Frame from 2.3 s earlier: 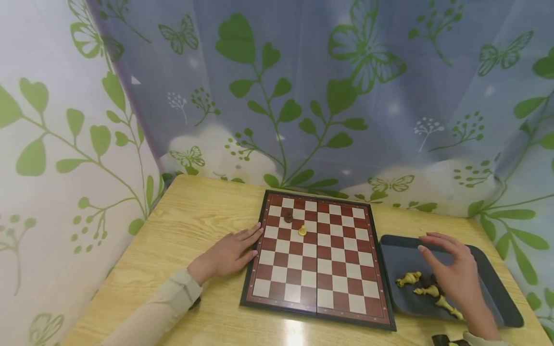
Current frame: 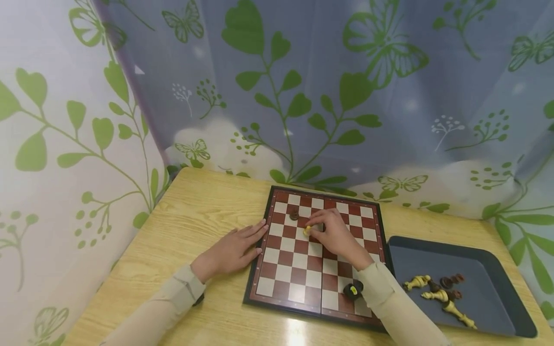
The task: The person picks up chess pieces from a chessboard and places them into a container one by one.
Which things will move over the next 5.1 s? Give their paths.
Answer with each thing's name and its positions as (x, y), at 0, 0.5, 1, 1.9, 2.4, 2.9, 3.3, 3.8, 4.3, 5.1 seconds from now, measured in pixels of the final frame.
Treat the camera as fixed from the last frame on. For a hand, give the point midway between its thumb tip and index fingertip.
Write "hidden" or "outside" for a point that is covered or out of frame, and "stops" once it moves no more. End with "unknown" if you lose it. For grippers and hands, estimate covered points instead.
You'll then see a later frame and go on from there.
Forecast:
light yellow chess pawn: (307, 231) (315, 233) (350, 251) (428, 281) (451, 285) (466, 285) (469, 290) (472, 293) (469, 297) (470, 307)
right hand: (305, 225) (314, 229) (348, 246) (422, 272) (447, 273) (463, 273) (465, 278) (469, 280) (469, 282) (413, 259)

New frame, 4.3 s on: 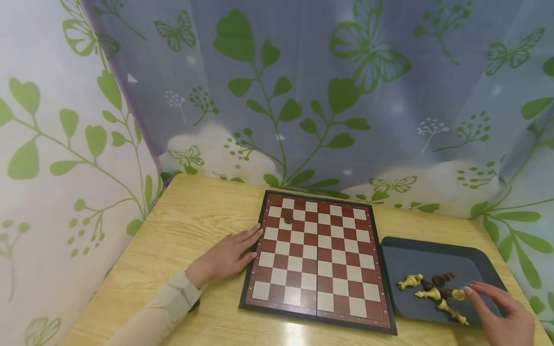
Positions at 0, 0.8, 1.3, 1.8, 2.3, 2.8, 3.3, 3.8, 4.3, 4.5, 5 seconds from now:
light yellow chess pawn: (460, 294) (461, 303) (462, 309) stops
dark brown chess piece: (288, 218) (288, 218) (288, 218) (288, 218) (288, 218) (288, 217) (287, 216) (317, 227) (343, 239) (347, 241) (359, 251)
right hand: (460, 279) (405, 258) (344, 237) (303, 216) (287, 212) (285, 211) (286, 210) (315, 225) (338, 233) (344, 235) (358, 243)

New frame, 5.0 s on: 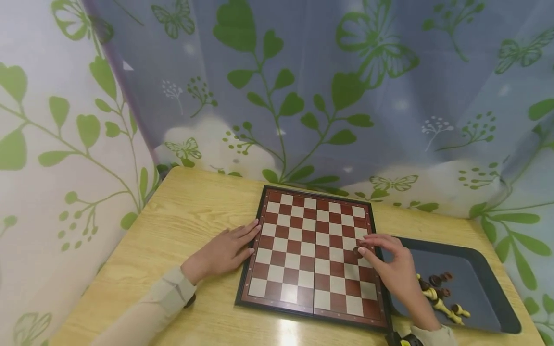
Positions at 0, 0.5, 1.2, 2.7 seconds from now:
dark brown chess piece: (358, 250) (390, 267) (437, 279) (442, 289)
right hand: (357, 242) (386, 255) (432, 268) (438, 275)

